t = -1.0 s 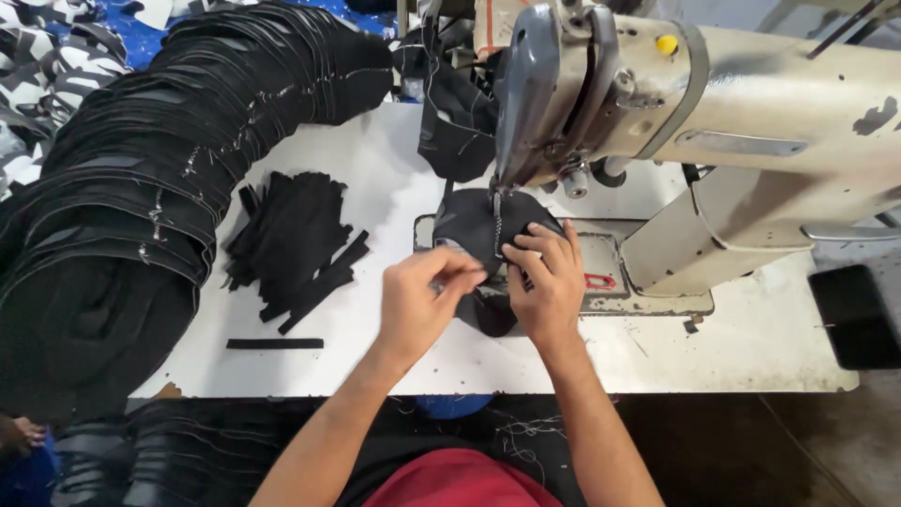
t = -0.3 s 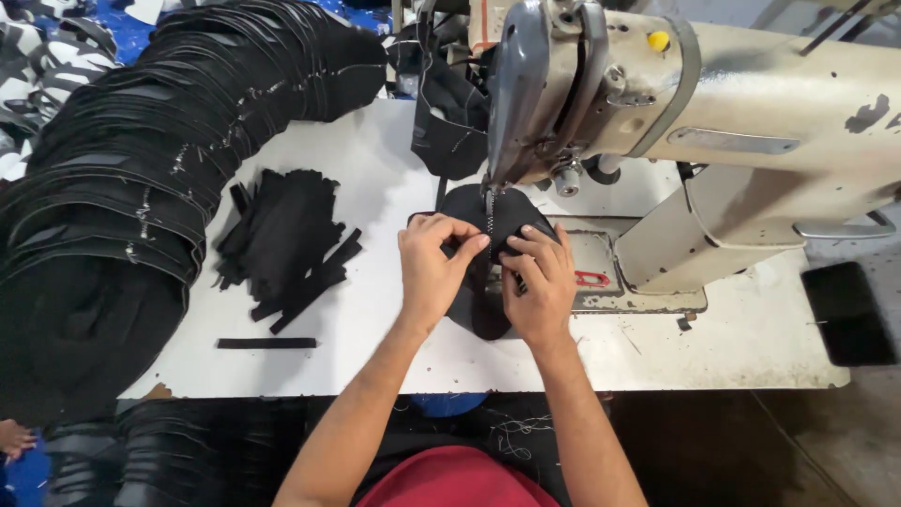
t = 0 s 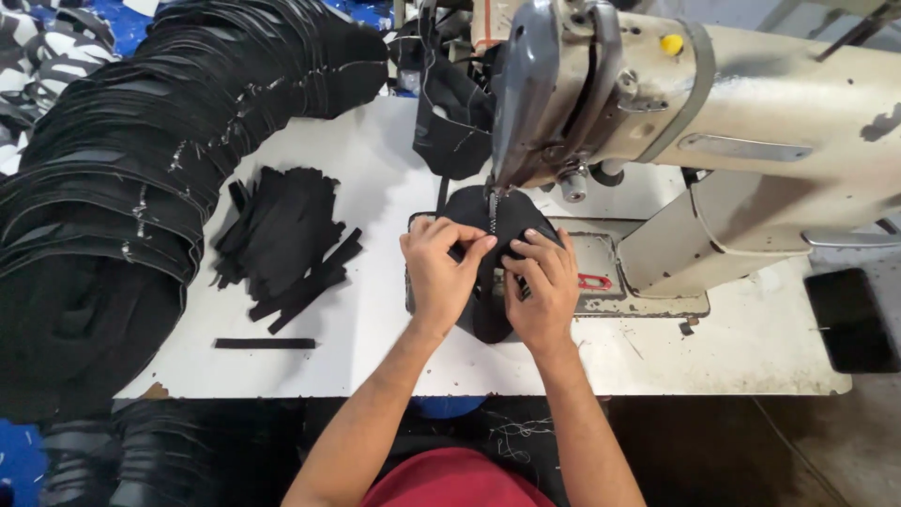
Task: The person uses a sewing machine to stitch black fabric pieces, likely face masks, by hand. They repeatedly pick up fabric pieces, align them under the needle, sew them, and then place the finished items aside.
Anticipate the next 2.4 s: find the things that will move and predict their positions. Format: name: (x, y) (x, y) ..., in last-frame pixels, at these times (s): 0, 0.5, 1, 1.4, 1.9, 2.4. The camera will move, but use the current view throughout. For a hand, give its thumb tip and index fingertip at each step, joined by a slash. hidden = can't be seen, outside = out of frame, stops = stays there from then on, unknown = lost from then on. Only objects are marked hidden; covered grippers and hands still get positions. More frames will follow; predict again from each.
left hand: (493, 238)/(481, 240) (491, 231)/(463, 231) (478, 251)/(481, 235) (479, 249)/(489, 237) (483, 242)/(490, 229) (472, 236)/(484, 224)
right hand: (508, 265)/(509, 262) (505, 260)/(507, 257) (506, 246)/(506, 234) (507, 241)/(512, 231) (504, 236)/(507, 212) (749, 281)/(788, 246)

